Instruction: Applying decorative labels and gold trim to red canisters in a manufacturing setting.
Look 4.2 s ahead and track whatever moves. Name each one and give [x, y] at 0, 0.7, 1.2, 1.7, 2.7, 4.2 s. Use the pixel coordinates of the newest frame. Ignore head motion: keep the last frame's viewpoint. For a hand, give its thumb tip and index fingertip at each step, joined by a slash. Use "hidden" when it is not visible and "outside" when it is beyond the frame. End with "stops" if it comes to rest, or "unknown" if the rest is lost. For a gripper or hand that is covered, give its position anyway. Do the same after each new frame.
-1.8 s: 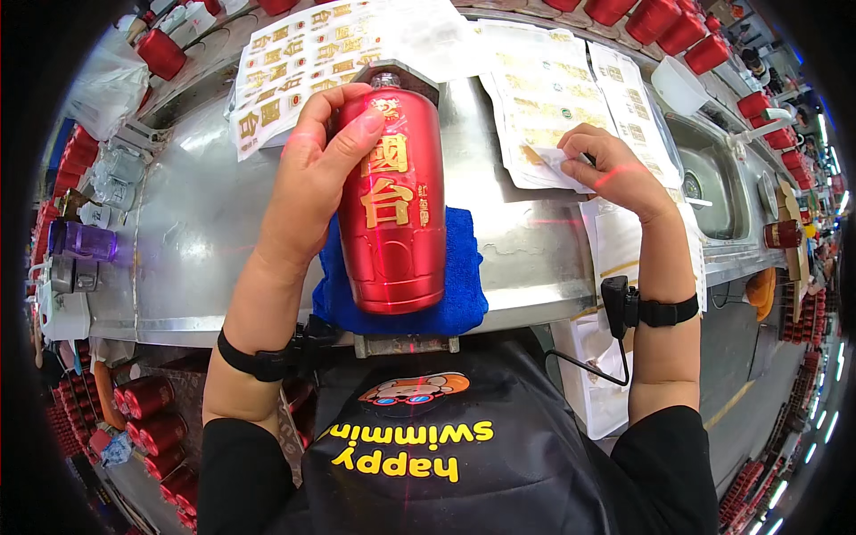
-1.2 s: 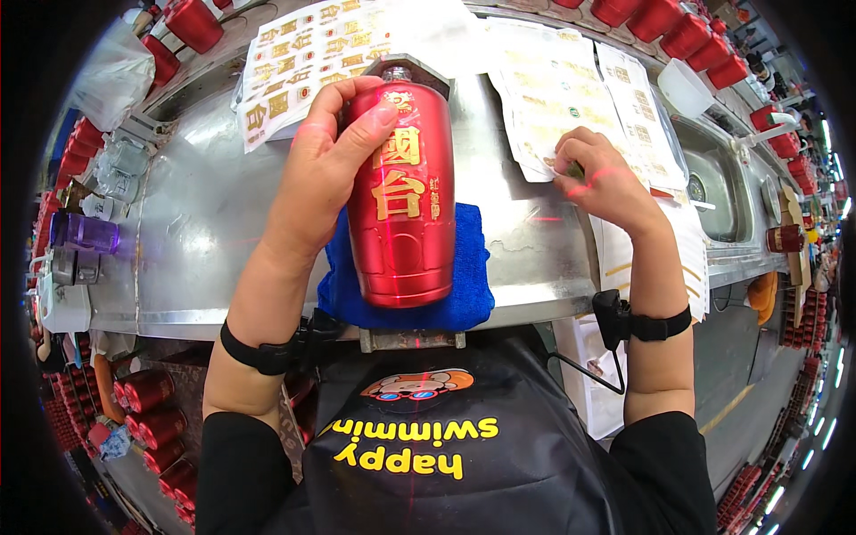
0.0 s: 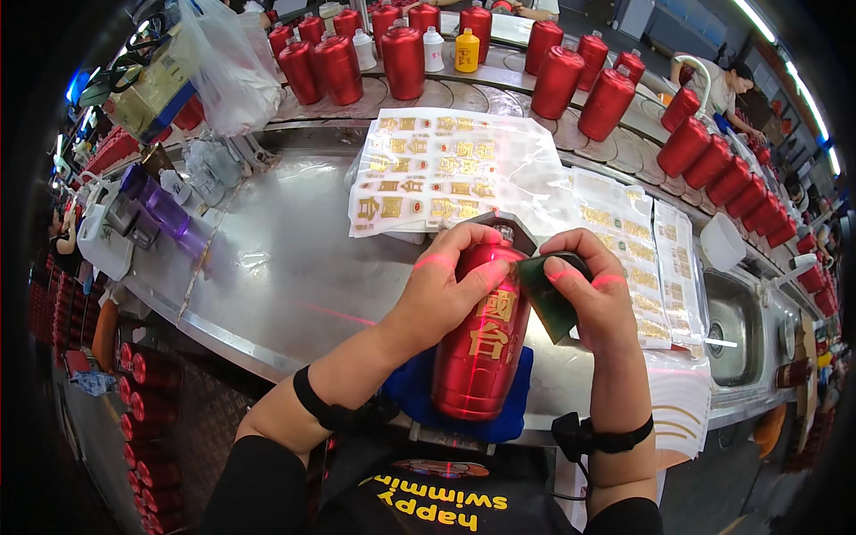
left hand: [497, 267]/[495, 240] [501, 314]/[466, 234] [497, 325]/[466, 241] [495, 323]/[462, 242] [487, 326]/[459, 245] [490, 247]/[486, 233]
right hand: [549, 263]/[544, 251] [547, 322]/[520, 278] [535, 330]/[508, 289] [556, 298]/[536, 264] [510, 327]/[541, 269] [492, 346]/[540, 268]

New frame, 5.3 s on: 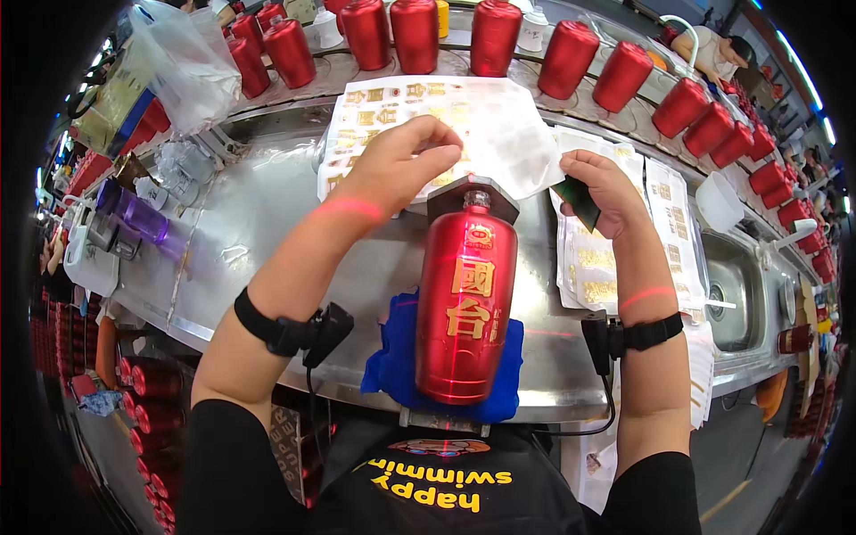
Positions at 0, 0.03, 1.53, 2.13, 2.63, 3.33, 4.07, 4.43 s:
dark green squeegee card: [578, 198] [577, 196] [545, 149] [546, 153] [550, 157] [556, 180] [559, 185] [561, 189]
left hand: [453, 150]/[455, 150] [457, 147]/[458, 149] [506, 147]/[511, 152] [506, 150]/[511, 155] [510, 148]/[514, 153] [516, 150]/[514, 159] stops
right hand: [562, 161]/[557, 166] [560, 157]/[555, 162] [506, 149]/[521, 153] [511, 155]/[521, 153] [518, 153]/[522, 151] [531, 147]/[532, 150] [538, 156]/[539, 155] [541, 159]/[541, 157]

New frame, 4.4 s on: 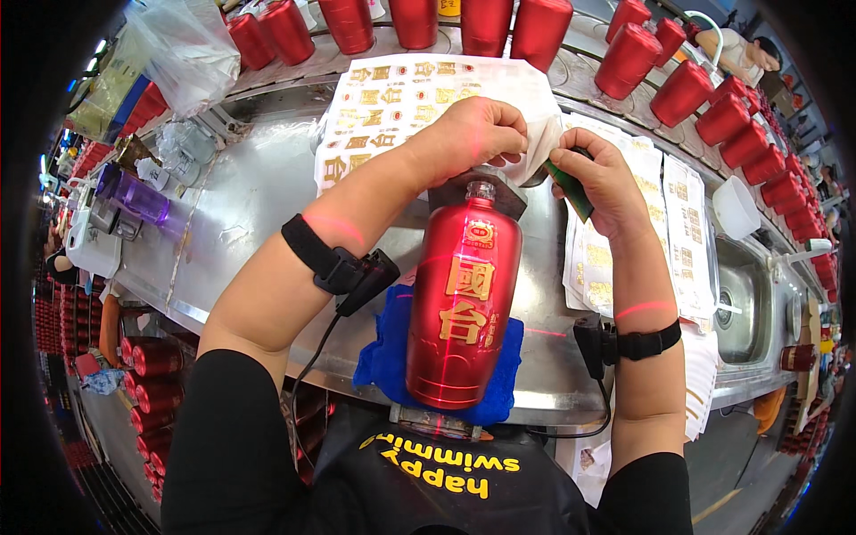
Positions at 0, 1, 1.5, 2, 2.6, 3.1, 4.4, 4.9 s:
dark green squeegee card: [571, 186] [542, 305] [547, 314] [547, 291] [556, 262] [522, 289] hidden hidden
gold band label with green seal: hidden hidden hidden hidden hidden hidden [617, 172] [633, 153]
left hand: [528, 147]/[524, 155] [469, 395]/[484, 330] [455, 368]/[476, 324] [471, 242]/[494, 187] [456, 404]/[438, 331] [457, 388]/[423, 308] [476, 300]/[491, 232] [478, 350]/[516, 295]
right hand: [551, 153]/[551, 150] [545, 279]/[549, 261] [552, 293]/[558, 276] [539, 270]/[547, 255] [551, 247]/[567, 233] [507, 273]/[521, 260] [652, 174]/[660, 163] [666, 143]/[670, 140]

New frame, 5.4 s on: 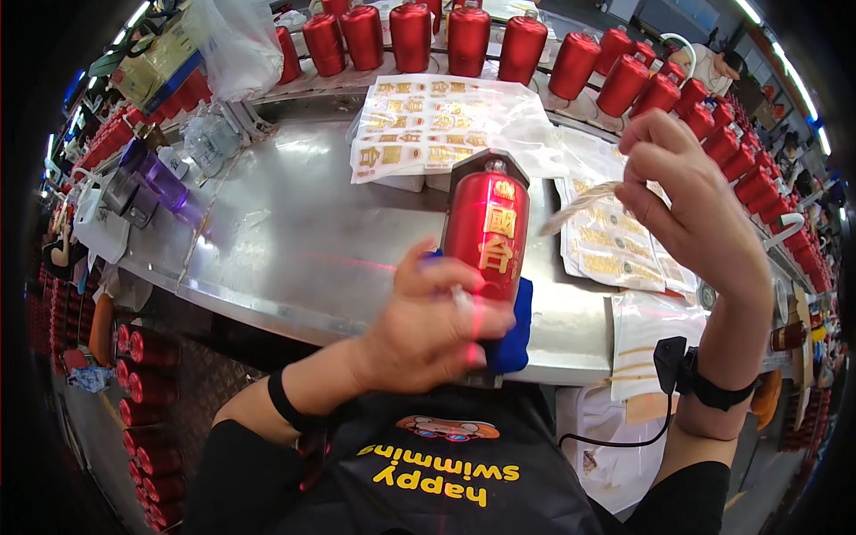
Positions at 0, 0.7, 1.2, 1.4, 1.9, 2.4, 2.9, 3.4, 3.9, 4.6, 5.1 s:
dark green squeegee card: hidden hidden hidden hidden hidden hidden hidden hidden [523, 303] [530, 328] [541, 322]
gold band label with green seal: [583, 205] [490, 297] [494, 296] [494, 297] [489, 297] [489, 293] [485, 292] [473, 291] [473, 290] [487, 293] [484, 293]
left hand: [479, 363]/[499, 322] [455, 297]/[447, 299] [457, 289]/[441, 291] [459, 290]/[439, 289] [458, 288]/[438, 287] [446, 331]/[448, 273] [474, 333]/[446, 256] [473, 336]/[437, 248] [474, 337]/[443, 252] [478, 341]/[481, 280] [478, 341]/[505, 310]
right hand: [629, 185]/[648, 179] [556, 297]/[565, 302] [552, 297]/[557, 300] [549, 297]/[555, 300] [522, 297]/[535, 254] [500, 340]/[529, 261] [504, 340]/[509, 288] [503, 343]/[503, 297] [527, 283]/[531, 276] [529, 307]/[527, 297] [541, 300]/[541, 290]

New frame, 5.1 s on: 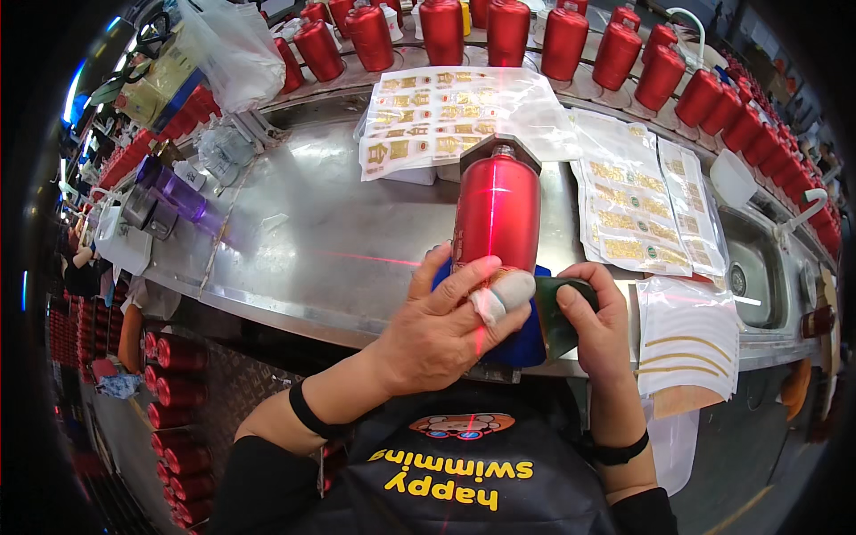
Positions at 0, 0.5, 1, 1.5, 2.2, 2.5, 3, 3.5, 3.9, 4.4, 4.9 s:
dark green squeegee card: [559, 313] hidden hidden hidden hidden hidden hidden [580, 306] [542, 293] [522, 302] [570, 253]
left hand: [493, 335]/[519, 302] [485, 325]/[474, 240] [479, 318]/[473, 235] [485, 306]/[464, 223] [439, 264]/[440, 227] [458, 308]/[444, 250] [463, 267]/[454, 233] [497, 332]/[478, 241] [505, 338]/[456, 239] [492, 333]/[439, 240] [481, 321]/[449, 233]
right hand: [558, 289]/[558, 279] [554, 311]/[534, 269] [549, 329]/[517, 289] [543, 329]/[515, 292] [536, 333]/[525, 290] [539, 330]/[526, 291] [537, 326]/[527, 288] [579, 298]/[585, 279] [546, 270]/[547, 265] [525, 320]/[527, 307] [521, 294]/[535, 271]

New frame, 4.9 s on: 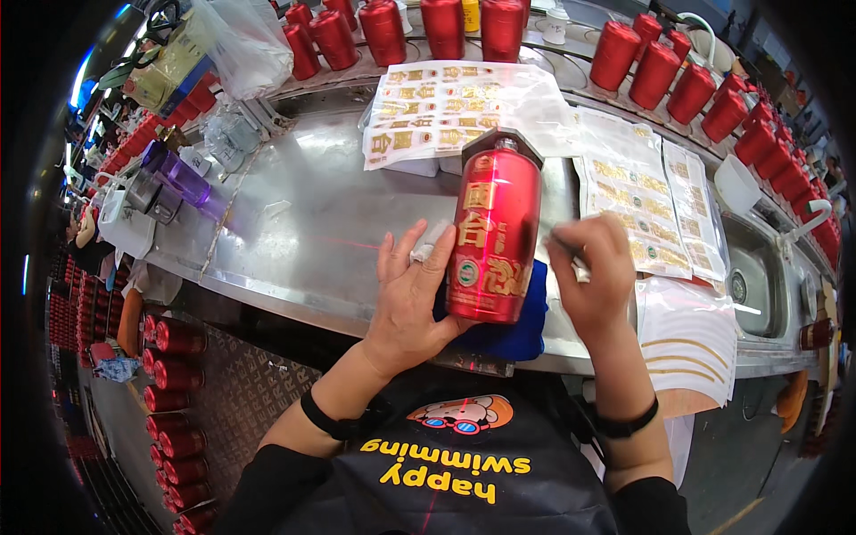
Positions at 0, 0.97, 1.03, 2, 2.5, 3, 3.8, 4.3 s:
red bottle with gold characters: [494, 234] [499, 238] [499, 235] [483, 226] [478, 224] [477, 224] [487, 234] [492, 231]
dark green squeegee card: [567, 247] [520, 279] [548, 218] hidden hidden hidden hidden hidden
gold band label with green seal: [483, 274] [484, 274] [502, 272] [479, 262] [470, 253] [467, 247] [504, 278] [495, 269]
thin gold trim strip: hidden hidden hidden [690, 368] [650, 367] [643, 372] [512, 363] [497, 320]
left hand: [477, 313]/[448, 223] [485, 320]/[452, 236] [486, 316]/[452, 234] [466, 314]/[431, 230] [452, 299]/[432, 234] [454, 298]/[434, 231] [518, 364]/[520, 320] [467, 304]/[451, 298]
right hand: [517, 286]/[532, 264] [521, 233]/[530, 222] [518, 234]/[524, 224] [612, 322]/[610, 293] [691, 376]/[691, 353] [658, 384]/[663, 373] [555, 339]/[562, 336] [547, 318]/[557, 316]

